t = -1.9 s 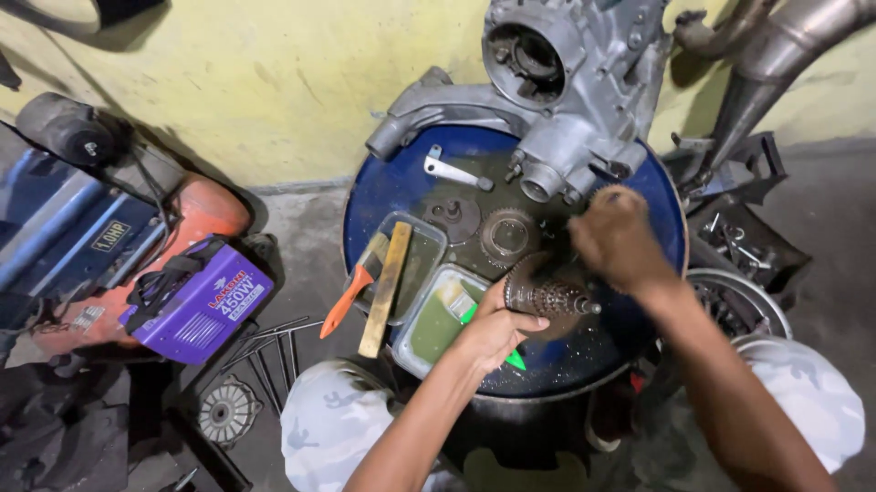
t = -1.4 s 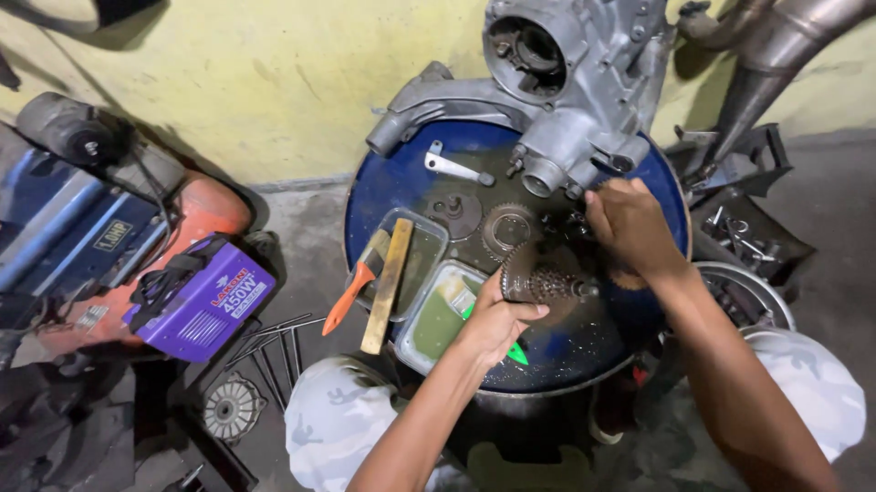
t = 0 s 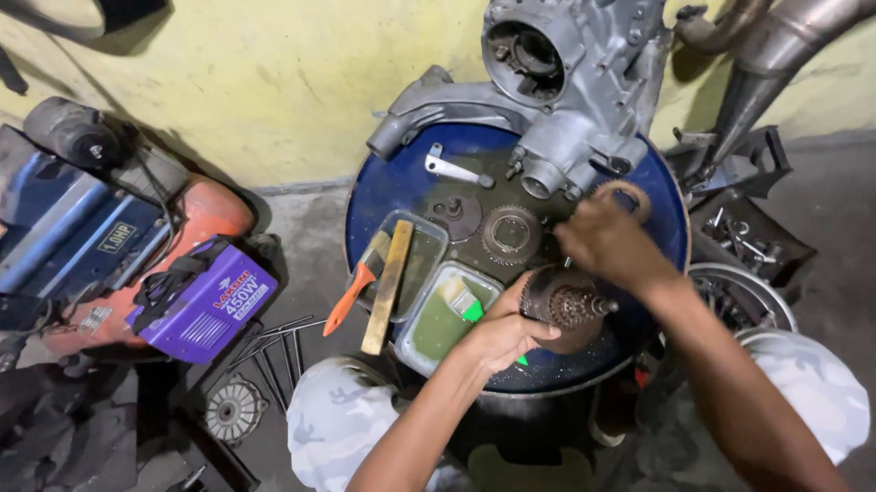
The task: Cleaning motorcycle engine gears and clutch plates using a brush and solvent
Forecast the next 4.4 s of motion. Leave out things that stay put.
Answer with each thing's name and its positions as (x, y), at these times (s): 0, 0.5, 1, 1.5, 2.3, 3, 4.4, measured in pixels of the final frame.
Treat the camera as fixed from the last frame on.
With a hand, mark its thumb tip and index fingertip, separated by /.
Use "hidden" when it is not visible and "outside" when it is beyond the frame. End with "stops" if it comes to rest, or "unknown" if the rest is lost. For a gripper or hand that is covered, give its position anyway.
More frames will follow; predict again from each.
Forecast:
metal gear cluster on shaft: (563, 305) (564, 307) (536, 282) (495, 245) (538, 251) (525, 272) (502, 265)
small black scrubbing brush: (556, 253) (549, 278) (572, 227) (565, 242) (583, 226) (540, 245) (522, 263)
left hand: (563, 333)/(558, 273) (562, 334)/(559, 275) (539, 308)/(528, 254) (513, 272)/(471, 218) (501, 249)/(512, 241) (536, 283)/(536, 271) (515, 271)/(480, 258)
right hand: (562, 233)/(581, 241) (550, 255)/(570, 266) (576, 207)/(601, 238) (580, 219)/(554, 259) (567, 218)/(557, 232) (553, 250)/(551, 235) (539, 271)/(555, 294)

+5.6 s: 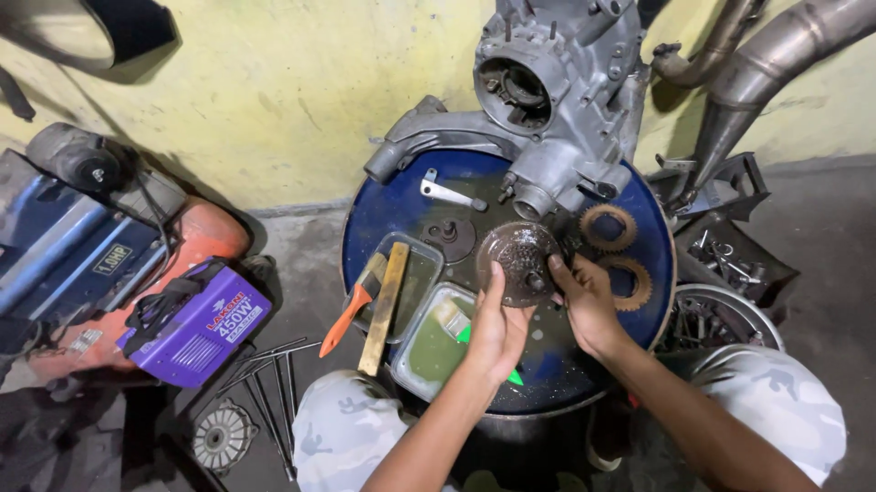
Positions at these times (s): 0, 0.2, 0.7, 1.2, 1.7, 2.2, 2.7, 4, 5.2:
metal gear cluster on shaft: (520, 264) (509, 261) (518, 280) (533, 294) (529, 286) (456, 251) (459, 258) (537, 309) (533, 303)
small black scrubbing brush: (565, 256) (552, 253) (566, 247) (547, 252) (547, 259) (519, 287) (508, 297) (563, 251) (556, 255)
left hand: (495, 265)/(506, 249) (478, 257)/(510, 248) (523, 298)/(519, 273) (537, 326)/(534, 291) (528, 321)/(526, 289) (451, 275)/(446, 253) (464, 280)/(456, 260) (542, 338)/(541, 306) (537, 328)/(531, 303)
right hand: (542, 249)/(536, 263) (534, 256)/(533, 273) (582, 245)/(592, 257) (565, 242)/(578, 251) (556, 252)/(566, 258) (537, 305)/(517, 294) (530, 326)/(523, 324) (575, 251)/(578, 255) (568, 239)/(578, 253)

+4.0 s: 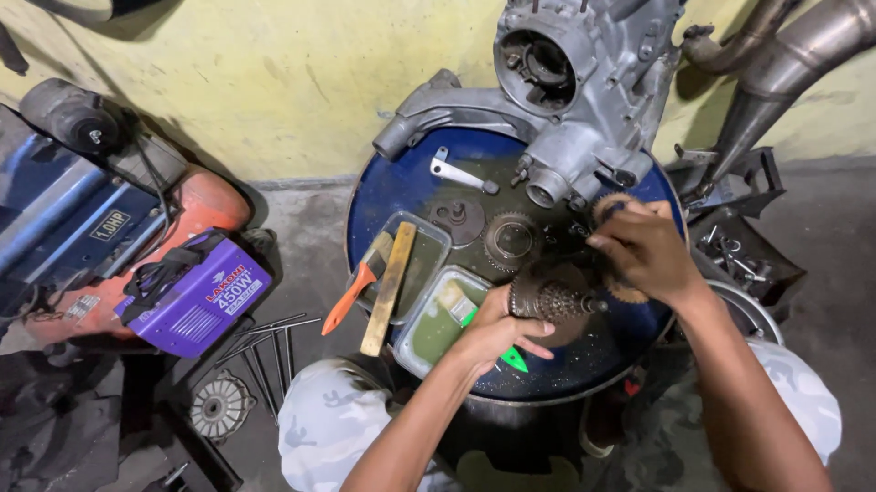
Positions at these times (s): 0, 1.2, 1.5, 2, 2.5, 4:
metal gear cluster on shaft: (552, 301) (548, 295) (545, 292) (542, 288) (521, 261) (553, 298)
small black scrubbing brush: (582, 242) (574, 246) (557, 259) (549, 256) (574, 231) (537, 272)
left hand: (556, 331)/(555, 297) (551, 320)/(546, 294) (549, 317)/(543, 290) (546, 313)/(541, 283) (529, 290)/(518, 265) (553, 322)/(547, 294)
right hand: (595, 243)/(597, 247) (589, 230)/(598, 245) (575, 239)/(583, 252) (569, 249)/(572, 260) (590, 217)/(595, 235) (551, 253)/(562, 266)

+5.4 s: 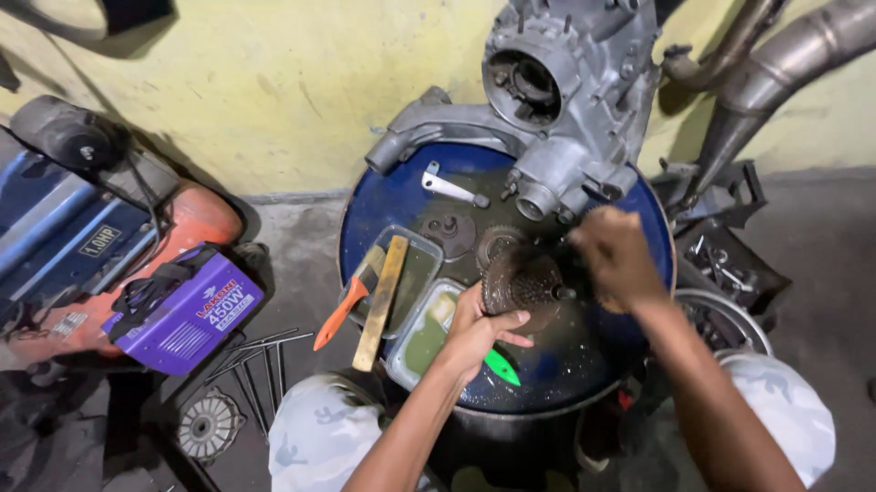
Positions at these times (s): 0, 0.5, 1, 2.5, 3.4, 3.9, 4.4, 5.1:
metal gear cluster on shaft: (523, 287) (535, 291) (504, 264) (513, 262) (536, 285) (541, 289) (561, 305) (529, 287)
small black scrubbing brush: (560, 247) (568, 239) (560, 242) (576, 256) (604, 249) (602, 252) (608, 238) (610, 260)
left hand: (529, 314)/(522, 292) (541, 318)/(533, 293) (514, 294)/(501, 271) (524, 290)/(511, 264) (517, 279)/(516, 258) (526, 282)/(523, 277) (540, 294)/(548, 295) (476, 268)/(533, 262)
right hand: (577, 235)/(584, 251) (584, 227)/(586, 236) (578, 237)/(581, 247) (582, 254)/(583, 276) (560, 268)/(600, 269) (567, 265)/(597, 273) (565, 265)/(605, 263) (626, 267)/(607, 271)

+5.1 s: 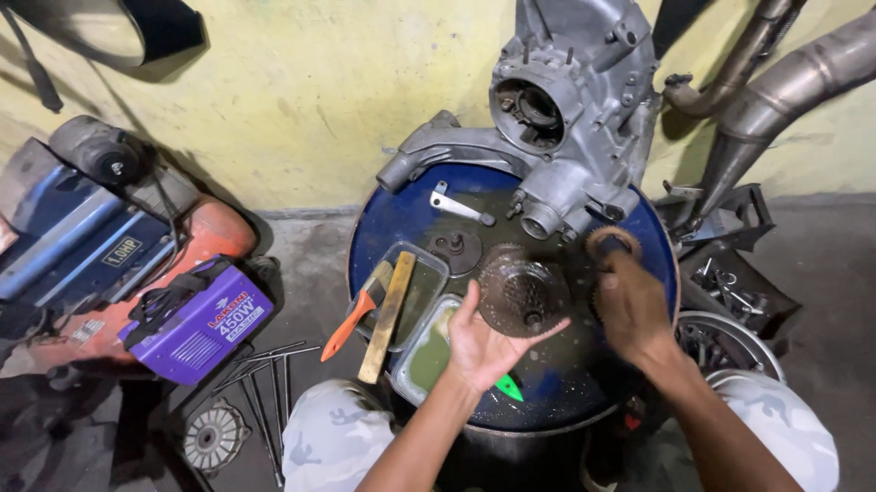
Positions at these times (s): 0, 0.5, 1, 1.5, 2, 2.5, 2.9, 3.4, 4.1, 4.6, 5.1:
metal gear cluster on shaft: (520, 294) (500, 288) (494, 291) (462, 280) (460, 280) (470, 280) (473, 287) (482, 291) stops
small black scrubbing brush: (597, 267) (546, 289) (565, 269) (484, 310) (474, 306) (478, 308) (503, 308) (496, 325) (514, 315) (519, 296) (522, 299)
left hand: (469, 276)/(524, 270) (421, 271)/(486, 240) (447, 271)/(476, 239) (445, 278)/(439, 242) (430, 275)/(432, 242) (428, 266)/(444, 243) (423, 269)/(451, 241) (440, 275)/(460, 249) stops
right hand: (611, 273)/(595, 278) (563, 292)/(555, 308) (577, 278)/(575, 283) (504, 331)/(507, 334) (497, 330)/(497, 345) (501, 323)/(526, 361) (521, 315)/(534, 328) (514, 318)/(530, 341) (520, 310)/(548, 334) (537, 290)/(544, 306) (539, 295)/(550, 312)

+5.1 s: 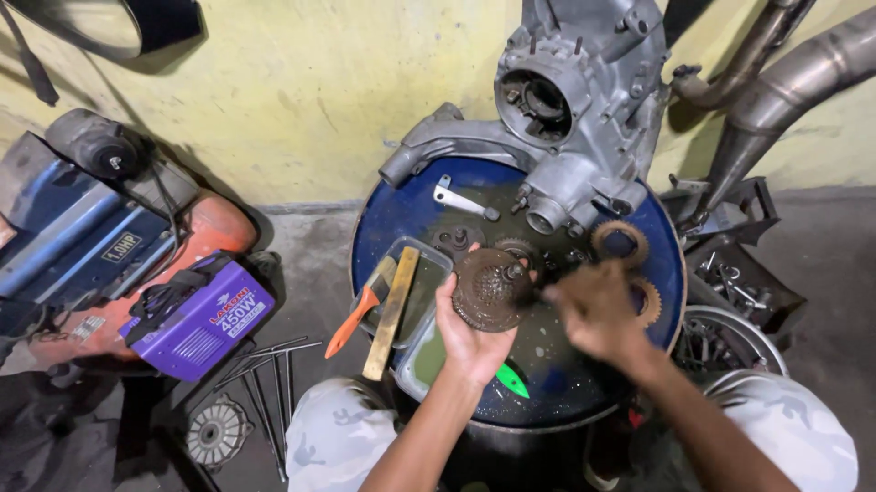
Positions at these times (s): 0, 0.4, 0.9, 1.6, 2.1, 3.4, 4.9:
small black scrubbing brush: (532, 297) (517, 321) (533, 290) (531, 291) (542, 284) (545, 275) (559, 260)
left hand: (448, 270)/(470, 244) (447, 271)/(471, 248) (448, 273)/(468, 248) (446, 270)/(470, 246) (448, 267)/(470, 244) (461, 268)/(498, 252) (458, 266)/(508, 256)
right hand: (549, 292)/(560, 310) (532, 309)/(547, 333) (550, 283)/(559, 301) (554, 289)/(562, 303) (560, 276)/(569, 299) (557, 268)/(578, 291) (561, 260)/(586, 286)

